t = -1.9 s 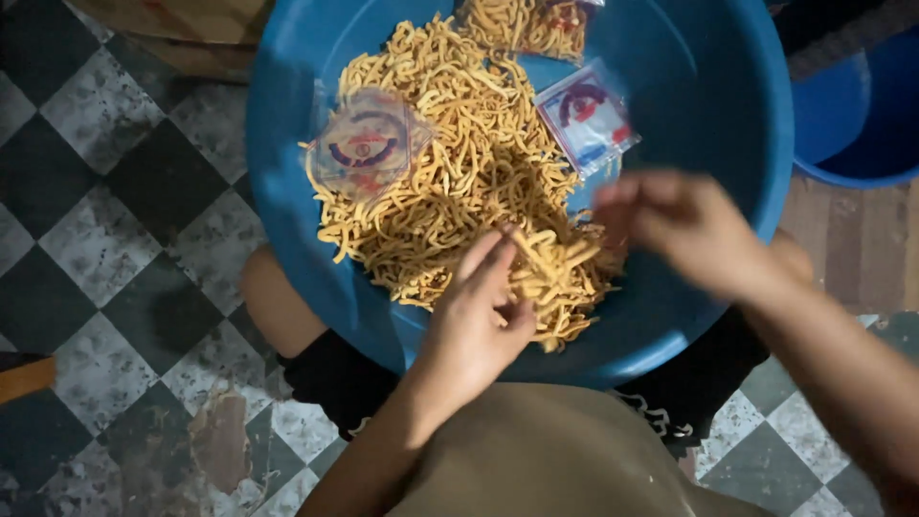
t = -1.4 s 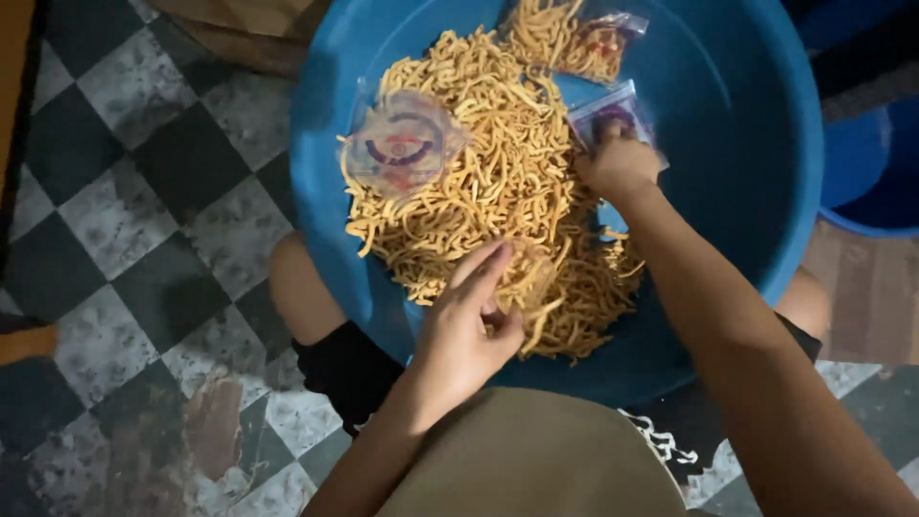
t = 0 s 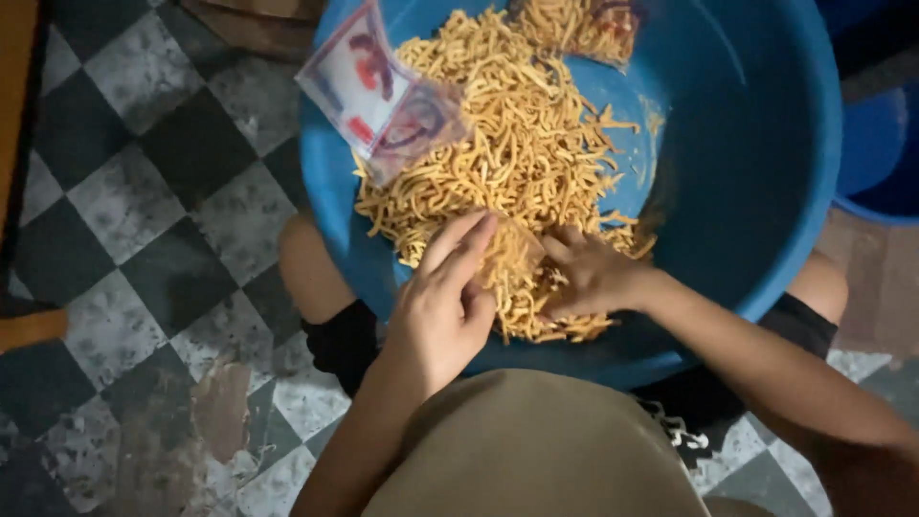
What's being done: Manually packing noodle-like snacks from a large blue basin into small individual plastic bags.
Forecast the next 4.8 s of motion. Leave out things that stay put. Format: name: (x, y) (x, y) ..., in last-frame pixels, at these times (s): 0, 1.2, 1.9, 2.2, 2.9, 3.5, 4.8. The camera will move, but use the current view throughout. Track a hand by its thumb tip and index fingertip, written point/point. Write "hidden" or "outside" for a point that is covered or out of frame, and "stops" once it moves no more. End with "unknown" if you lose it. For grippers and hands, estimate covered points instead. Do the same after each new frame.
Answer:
small clear plastic snack bag: (508, 258) (484, 249) (487, 247) (483, 247) (473, 268) (470, 246) (467, 249)
left hand: (472, 284)/(498, 214) (487, 283)/(461, 210) (462, 282)/(471, 216) (466, 276)/(466, 211) (467, 272)/(472, 211) (449, 263)/(454, 196) (479, 269)/(460, 197)
right hand: (545, 322)/(527, 247) (603, 262)/(550, 197) (531, 257)/(523, 239) (516, 247)/(511, 245) (458, 256)/(473, 262) (517, 289)/(506, 267) (476, 230)/(466, 218)

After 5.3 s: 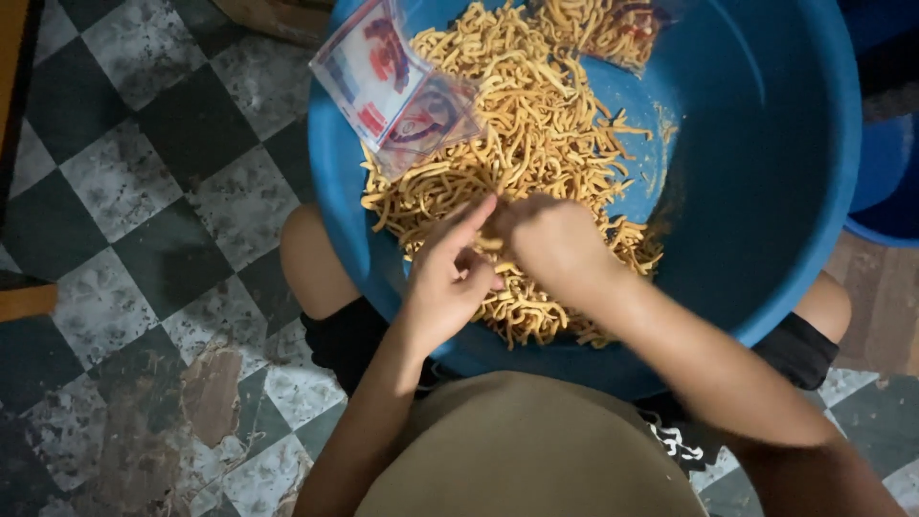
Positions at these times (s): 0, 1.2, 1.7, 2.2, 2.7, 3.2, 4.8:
small clear plastic snack bag: (491, 247) (506, 240) (565, 231) (579, 254) (575, 284) (574, 285) (688, 85)
left hand: (486, 265)/(492, 193) (474, 228)/(501, 185) (522, 252)/(564, 180) (540, 277)/(580, 208) (542, 299)/(575, 224) (572, 315)/(595, 264) (592, 288)/(597, 292)
right hand: (507, 236)/(512, 239) (559, 244)/(539, 226) (656, 193)/(618, 195) (737, 266)/(682, 224) (658, 279)/(671, 270) (617, 280)/(614, 271) (600, 198)/(567, 198)

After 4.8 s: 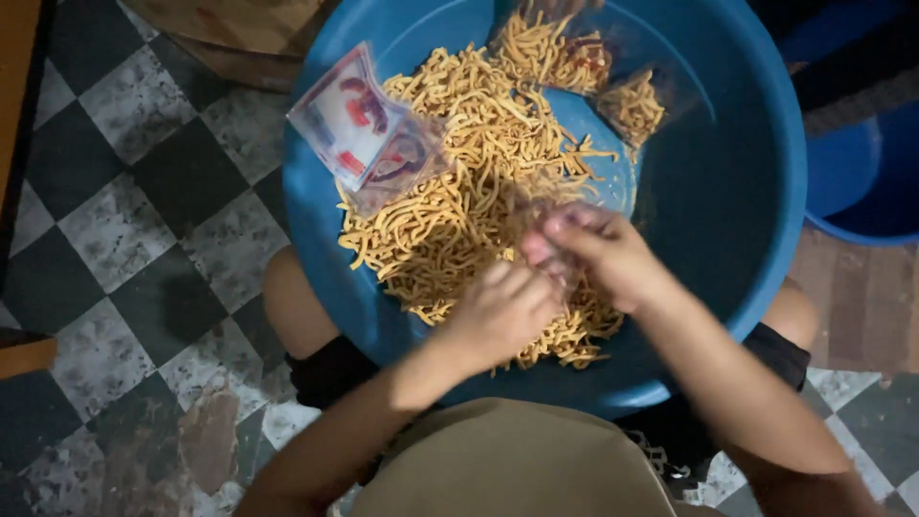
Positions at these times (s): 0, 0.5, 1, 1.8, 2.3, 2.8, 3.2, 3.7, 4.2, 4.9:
small clear plastic snack bag with printed logo: (546, 237) (539, 294) (528, 261) (456, 197) (455, 207) (457, 206) (465, 215) (518, 239) (544, 255) (555, 262)
handful of yellow noodle snacks: hidden hidden hidden hidden hidden (542, 321) (555, 312) (594, 280) (627, 270) (582, 266)
left hand: (560, 295)/(566, 298) (544, 259)/(539, 256) (491, 247)/(485, 247) (410, 209)/(421, 196) (403, 212)/(420, 197) (400, 211)/(418, 197) (415, 208)/(422, 198) (485, 246)/(508, 226) (525, 289)/(524, 240) (543, 298)/(541, 221)
right hand: (560, 210)/(533, 213) (563, 276)/(566, 232) (582, 228)/(570, 227) (570, 287)/(582, 274) (551, 330)/(585, 309) (558, 368)/(537, 320) (554, 355)/(548, 303) (608, 238)/(549, 243) (669, 231)/(608, 232) (667, 258)/(615, 244)

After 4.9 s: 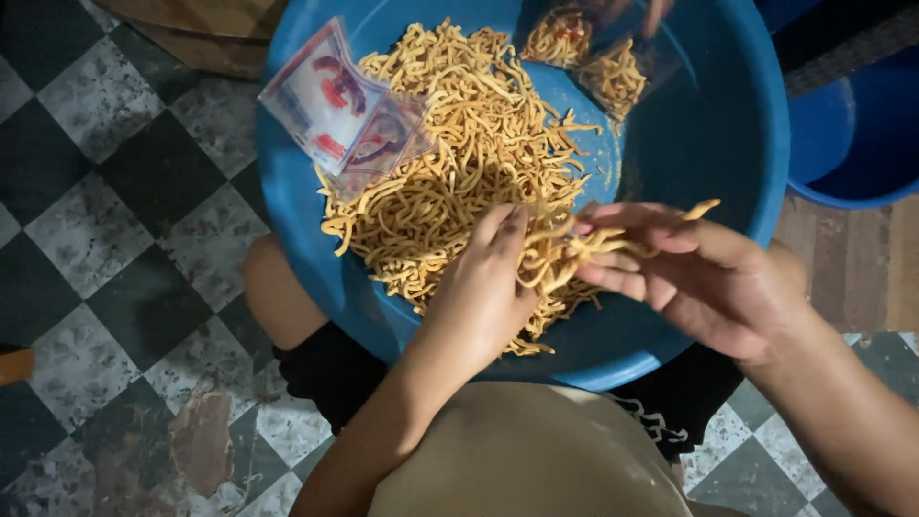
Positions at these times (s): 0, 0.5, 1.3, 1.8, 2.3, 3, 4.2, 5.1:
small clear plastic snack bag with printed logo: (543, 247) (527, 237) (522, 265) (519, 259) (460, 253) (458, 266) (474, 243) (488, 242)
left hand: (531, 285)/(527, 205) (524, 274)/(523, 221) (527, 285)/(532, 222) (487, 273)/(512, 221) (429, 269)/(445, 216) (424, 278)/(445, 230) (486, 283)/(495, 244) (482, 269)/(474, 205)
right hand: (659, 238)/(605, 226) (628, 246)/(581, 224) (541, 281)/(528, 276) (558, 282)/(547, 288) (543, 134)/(564, 112) (517, 189)/(538, 164) (496, 254)/(510, 199) (517, 258)/(507, 189)

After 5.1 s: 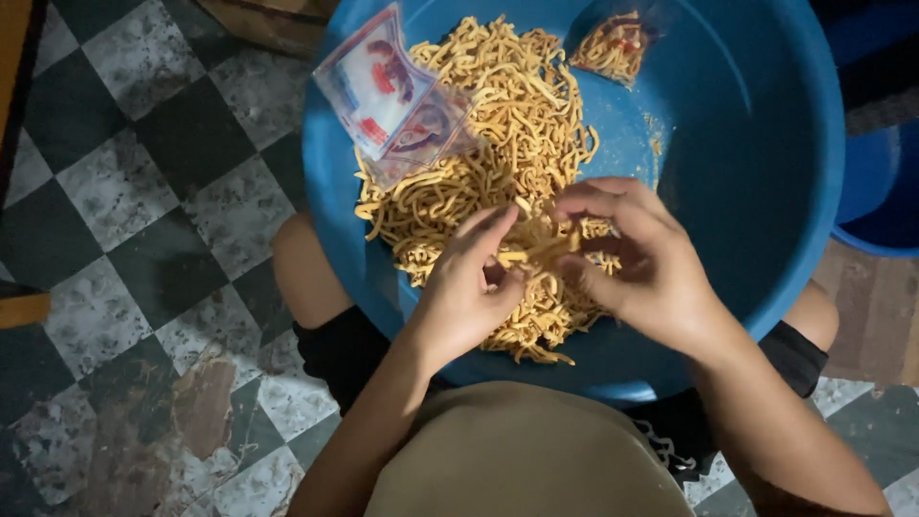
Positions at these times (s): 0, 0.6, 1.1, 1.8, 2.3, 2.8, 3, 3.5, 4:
small clear plastic snack bag with printed logo: (526, 247) (524, 249) (511, 256) (516, 250) (510, 256) (515, 254) (510, 258) (513, 256) (500, 257)
left hand: (516, 273)/(516, 208) (507, 270)/(513, 206) (497, 278)/(508, 222) (493, 268)/(510, 214) (495, 267)/(507, 218) (489, 268)/(507, 213) (491, 271)/(517, 217) (485, 273)/(496, 230) (479, 268)/(502, 219)
right hand: (556, 268)/(555, 197) (596, 249)/(584, 233) (537, 262)/(519, 209) (549, 245)/(543, 231) (522, 255)/(519, 241) (543, 256)/(538, 245) (510, 279)/(529, 260) (542, 247)/(537, 256) (495, 270)/(518, 259)

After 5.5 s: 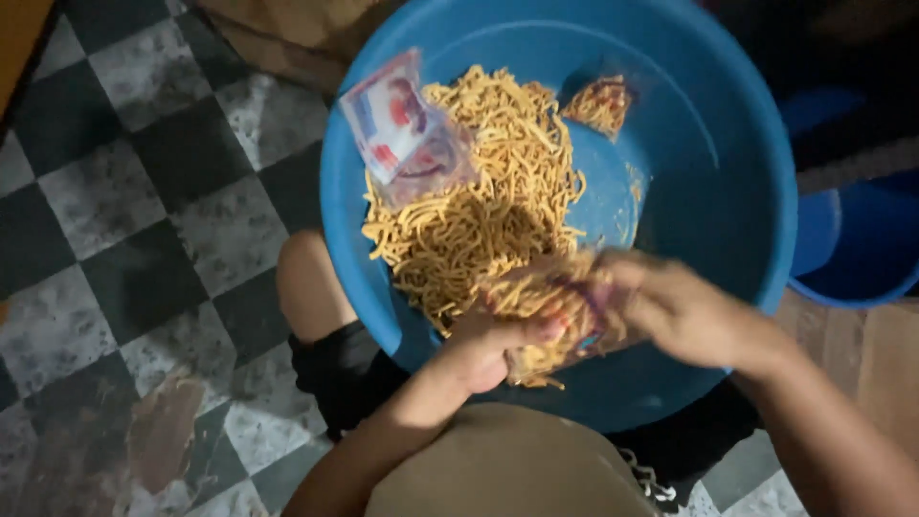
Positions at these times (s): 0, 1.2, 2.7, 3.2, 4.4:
small clear plastic snack bag with printed logo: (557, 313) (539, 315) (630, 156) (648, 141) (648, 141)
empty clear plastic bag: hidden hidden hidden (436, 144) (546, 242)
left hand: (550, 330)/(563, 257) (487, 311)/(552, 251) (438, 185)/(434, 182) (426, 168)/(416, 166) (539, 208)/(539, 142)
right hand: (626, 301)/(612, 307) (604, 285)/(565, 262) (646, 145)/(658, 155) (610, 216)/(617, 197) (566, 243)/(564, 226)

